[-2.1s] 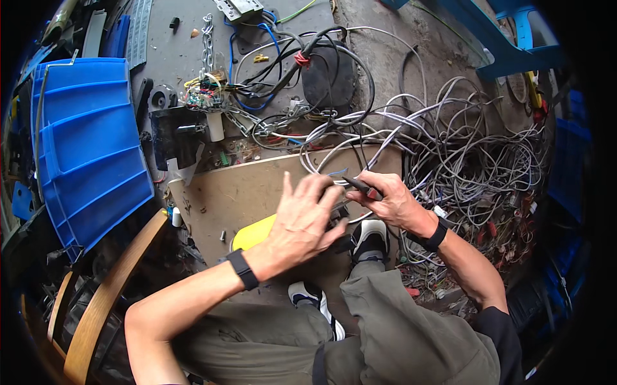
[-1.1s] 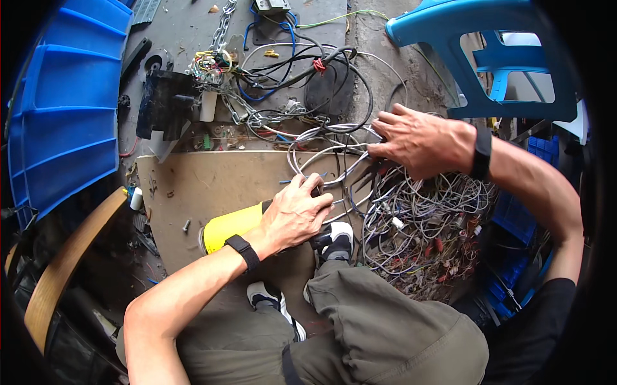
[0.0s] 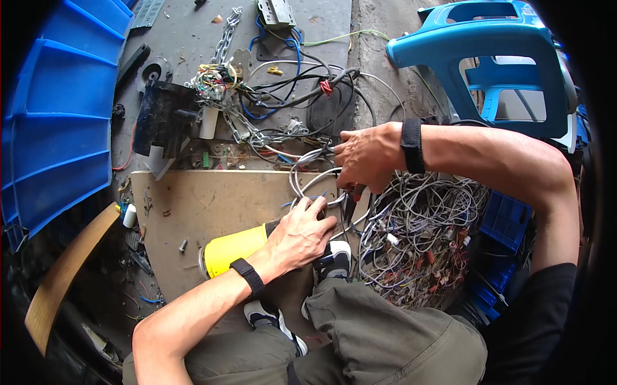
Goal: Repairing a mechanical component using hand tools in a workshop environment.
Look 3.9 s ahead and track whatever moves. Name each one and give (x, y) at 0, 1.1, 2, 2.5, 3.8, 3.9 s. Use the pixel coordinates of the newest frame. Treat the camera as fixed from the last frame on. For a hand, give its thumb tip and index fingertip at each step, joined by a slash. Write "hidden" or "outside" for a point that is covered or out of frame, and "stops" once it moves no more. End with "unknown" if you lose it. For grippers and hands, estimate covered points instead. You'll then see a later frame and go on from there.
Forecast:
yellow and black gear motor: (256, 244) (256, 248) (256, 250) (264, 267) (270, 258) (270, 257)
red-handled needle-nose pliers: (353, 197) (354, 203) (353, 204) (377, 222) (341, 204) (341, 204)
long thin metal screwdriver bit: hidden (338, 237) (339, 216) hidden (307, 228) (307, 228)
left hand: (331, 233)/(330, 223) (333, 230)/(325, 226) (335, 222)/(326, 216) (315, 220)/(310, 213) (291, 201)/(290, 201) (290, 200)/(289, 200)
right hand: (368, 190)/(356, 185) (364, 199)/(368, 179) (368, 192)/(376, 188) (383, 231)/(387, 217) (324, 218)/(330, 229) (323, 218)/(329, 229)

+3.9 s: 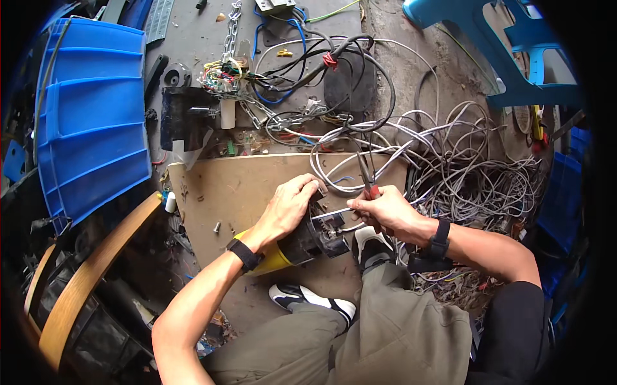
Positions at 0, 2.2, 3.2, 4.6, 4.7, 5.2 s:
yellow and black gear motor: (291, 241) (234, 289) (233, 293) (257, 248) (253, 247) (259, 239)
red-handled needle-nose pliers: (369, 187) (262, 317) (236, 301) (343, 161) (341, 160) (343, 137)
long thin metal screwdriver bit: (332, 213) hidden hidden (315, 187) (316, 186) (322, 177)
left hand: (313, 182)/(315, 183) (232, 309)/(210, 296) (227, 311)/(208, 298) (303, 226)/(293, 208) (307, 214)/(294, 198) (306, 188)/(304, 184)
right hand: (349, 202)/(357, 214) (281, 310)/(239, 315) (248, 298)/(217, 302) (326, 187)/(326, 175) (325, 186)/(325, 175) (327, 150)/(328, 156)

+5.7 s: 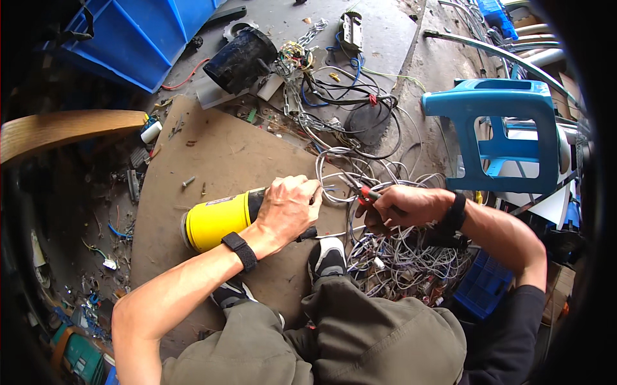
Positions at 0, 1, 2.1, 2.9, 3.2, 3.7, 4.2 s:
red-handled needle-nose pliers: (367, 194) (355, 205) (349, 204) (352, 215) (354, 220) (349, 198) (364, 188)
long thin metal screwdriver bit: (329, 189) (333, 200) (333, 199) (333, 203) (333, 206) (325, 183) (330, 188)
left hand: (320, 192)/(315, 189) (324, 204)/(320, 202) (325, 210)/(320, 205) (324, 219)/(320, 210) (320, 223)/(317, 211) (315, 193)/(315, 181) (317, 192)/(314, 186)
right hand: (380, 222)/(376, 219) (373, 217)/(361, 231) (358, 224)/(362, 227) (358, 239)/(369, 236) (356, 239)/(368, 236) (350, 216)/(347, 200) (359, 203)/(362, 187)

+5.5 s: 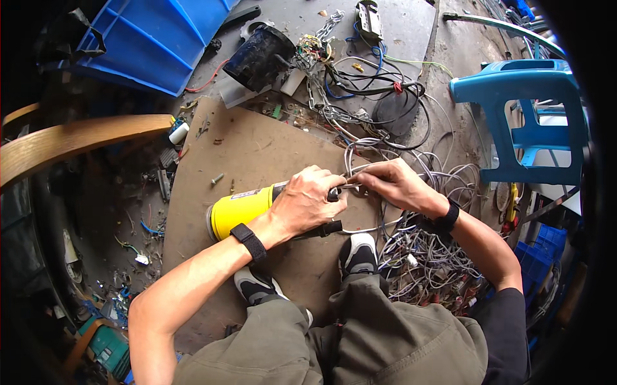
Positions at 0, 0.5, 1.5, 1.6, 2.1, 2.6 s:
yellow and black gear motor: (267, 209) (269, 218) (269, 220) (269, 219) (266, 221) (247, 234)
long thin metal screwdriver bit: (351, 186) (342, 193) (346, 205) (345, 208) (366, 191) hidden
left hand: (342, 198)/(340, 182) (332, 233)/(318, 186) (333, 240)/(334, 206) (337, 238)/(338, 209) (329, 240)/(326, 217) (241, 275)/(240, 249)
right hand: (358, 182)/(354, 179) (365, 181)/(356, 177) (355, 195)/(357, 210) (355, 196)/(353, 205) (386, 162)/(373, 161) (275, 195)/(290, 197)

